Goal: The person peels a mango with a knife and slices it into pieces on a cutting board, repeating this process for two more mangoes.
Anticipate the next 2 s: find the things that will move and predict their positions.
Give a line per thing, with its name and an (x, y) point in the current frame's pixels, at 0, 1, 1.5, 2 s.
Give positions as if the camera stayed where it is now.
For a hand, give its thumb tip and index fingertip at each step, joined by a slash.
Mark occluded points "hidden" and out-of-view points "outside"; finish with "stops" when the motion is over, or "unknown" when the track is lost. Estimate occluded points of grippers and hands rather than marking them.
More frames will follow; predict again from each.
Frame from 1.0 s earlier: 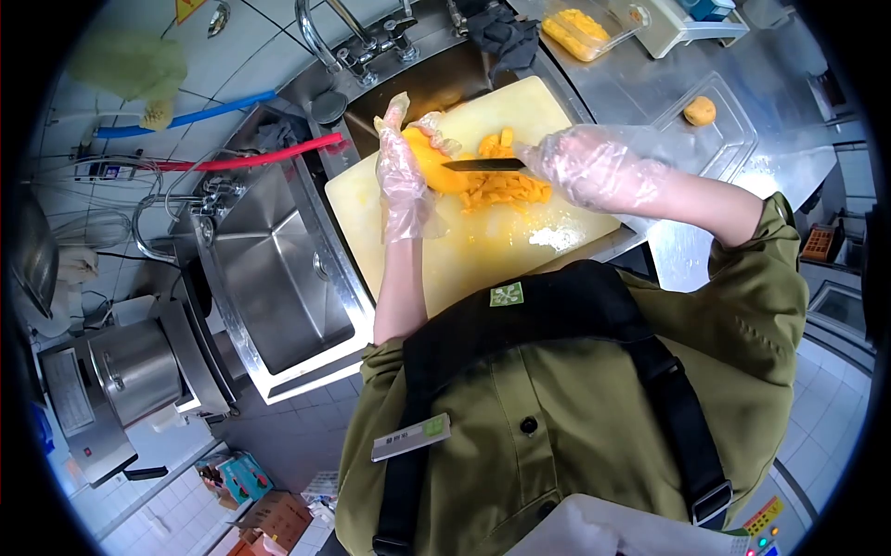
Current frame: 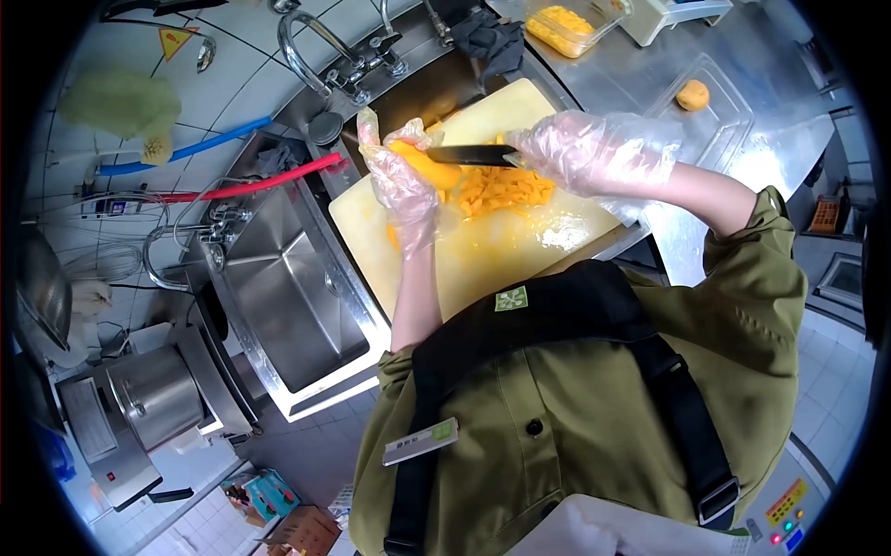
kitchen knife with black handle: (498, 156) (507, 142) (520, 169) (551, 170)
scored peeled mango half: (425, 165) (469, 171) (490, 159) (484, 185)
left hand: (378, 149)/(371, 119) (433, 154)/(443, 138) (467, 165)/(488, 146) (478, 198)/(470, 180)
right hand: (548, 163)/(511, 137) (492, 158)/(496, 153) (513, 143)/(498, 139) (558, 187)/(540, 163)

